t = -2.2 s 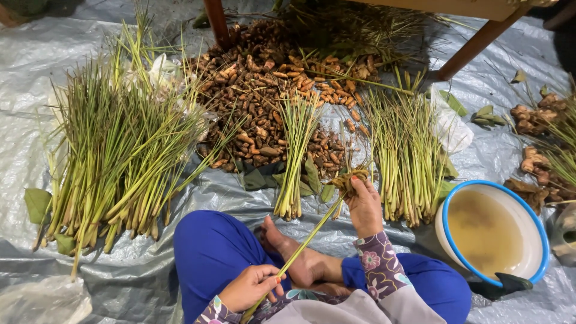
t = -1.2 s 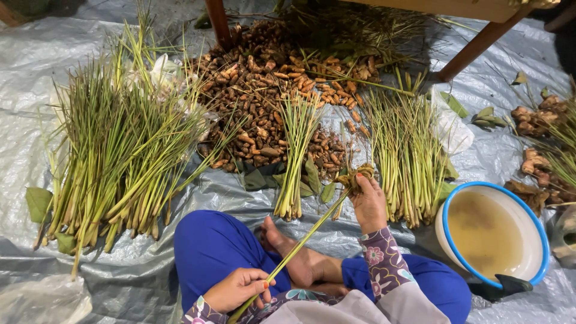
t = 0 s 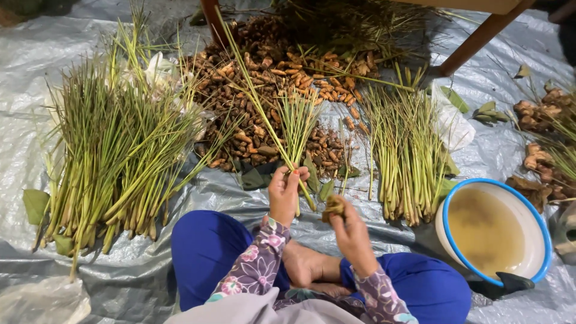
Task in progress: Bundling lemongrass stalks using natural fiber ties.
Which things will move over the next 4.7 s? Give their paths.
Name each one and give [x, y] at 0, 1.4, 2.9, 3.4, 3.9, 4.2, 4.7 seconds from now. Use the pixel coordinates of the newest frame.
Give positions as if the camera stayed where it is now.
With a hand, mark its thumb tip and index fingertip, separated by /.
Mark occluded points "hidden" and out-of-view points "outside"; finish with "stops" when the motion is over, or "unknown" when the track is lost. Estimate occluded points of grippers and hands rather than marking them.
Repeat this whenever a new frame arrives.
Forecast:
single lemongrass stalk: [268, 124] [310, 149] [357, 162] [352, 157] [350, 160] [347, 163] [348, 190]
crumpled brown rag: [333, 208] [321, 233] [330, 204] [326, 205] [334, 210] [337, 210] [347, 206]
left hand: [296, 172]/[295, 165] [317, 188]/[324, 183] [328, 234]/[320, 227] [323, 224]/[315, 220] [328, 227]/[329, 223] [329, 237]/[326, 235] [325, 263]/[318, 259]
right hand: [331, 219]/[333, 198] [316, 215]/[313, 208] [338, 200]/[332, 199] [323, 210]/[319, 202] [333, 203]/[329, 202] [335, 201]/[330, 204] [349, 192]/[343, 195]

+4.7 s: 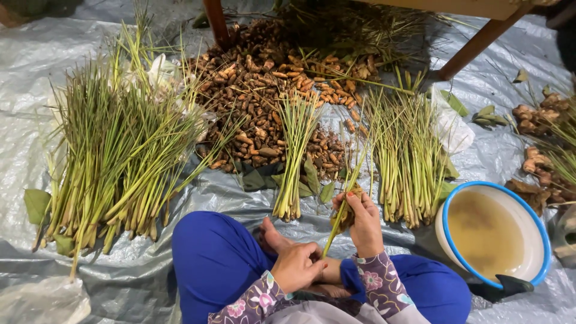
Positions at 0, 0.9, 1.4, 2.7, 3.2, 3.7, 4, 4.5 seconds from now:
single lemongrass stalk: [348, 191] [321, 189] [297, 154] hidden hidden hidden hidden hidden
crumpled brown rag: [347, 207] [362, 202] [403, 206] [360, 206] stops
small bunch of lemongrass stalks: hidden hidden hidden [295, 155] [296, 157] [306, 158] [314, 164] [334, 163]
left hand: [325, 264]/[318, 260] [307, 249]/[306, 249] [290, 209]/[283, 205] [284, 199]/[283, 199] [294, 204]/[295, 197] [305, 195]/[306, 198] [307, 204]/[310, 199] [289, 204]/[285, 202]
right hand: [349, 193]/[343, 196] [380, 191]/[370, 187] [400, 208]/[409, 202] [382, 208]/[393, 199] [297, 202]/[296, 198] [305, 208]/[304, 205] [320, 210]/[317, 206] [337, 202]/[332, 200]

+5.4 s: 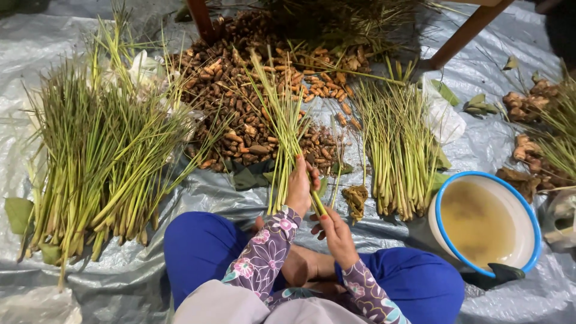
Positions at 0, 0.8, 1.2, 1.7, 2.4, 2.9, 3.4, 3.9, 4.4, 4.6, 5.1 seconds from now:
small bunch of lemongrass stalks: [290, 144] [299, 150] [300, 175] [306, 181] [303, 178] [307, 172] [303, 169] [309, 176] [307, 178] [304, 178] [299, 180]
tangle of thin red ties: hidden hidden hidden hidden hidden hidden [496, 309] [489, 314] [485, 313] stops
left hand: [299, 155]/[311, 171] [318, 163]/[322, 181] [344, 221]/[352, 219] [368, 225]/[373, 229] [353, 210]/[356, 209] [354, 207]/[356, 208] [352, 201]/[354, 202] [360, 212]/[364, 212] [361, 216]/[364, 216] [359, 215]/[363, 215] [355, 214]/[358, 216]
right hand: [324, 216]/[318, 205] [329, 228]/[331, 225] [362, 249]/[358, 248] [389, 250]/[378, 237] [514, 277]/[512, 270] [473, 271]/[495, 267] [501, 310]/[497, 308] outside [485, 319]/[481, 322] outside [503, 323]/[500, 319]

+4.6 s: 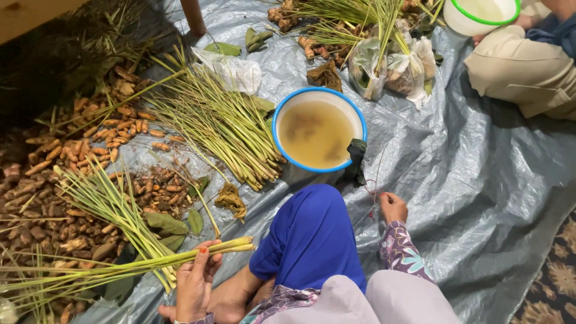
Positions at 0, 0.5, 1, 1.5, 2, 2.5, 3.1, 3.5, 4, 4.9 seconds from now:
small bunch of lemongrass stalks: [131, 269] [125, 277] [114, 303] outside outside outside outside outside outside [114, 306]
left hand: [204, 250]/[211, 243] [197, 255]/[206, 249] [185, 263]/[193, 256] [171, 279]/[177, 270] [166, 285]/[173, 274] [157, 292]/[165, 279] [166, 290]/[174, 279] [165, 289]/[172, 278] [161, 283]/[167, 271] [148, 263]/[157, 250]
right hand: [384, 196]/[382, 195] [380, 193]/[379, 191] [264, 232]/[266, 238] [226, 241]/[221, 243] [227, 241]/[230, 241] [230, 235]/[224, 237] [198, 280]/[191, 246] [196, 269]/[194, 260] [193, 280]/[191, 280] [214, 249]/[202, 253]

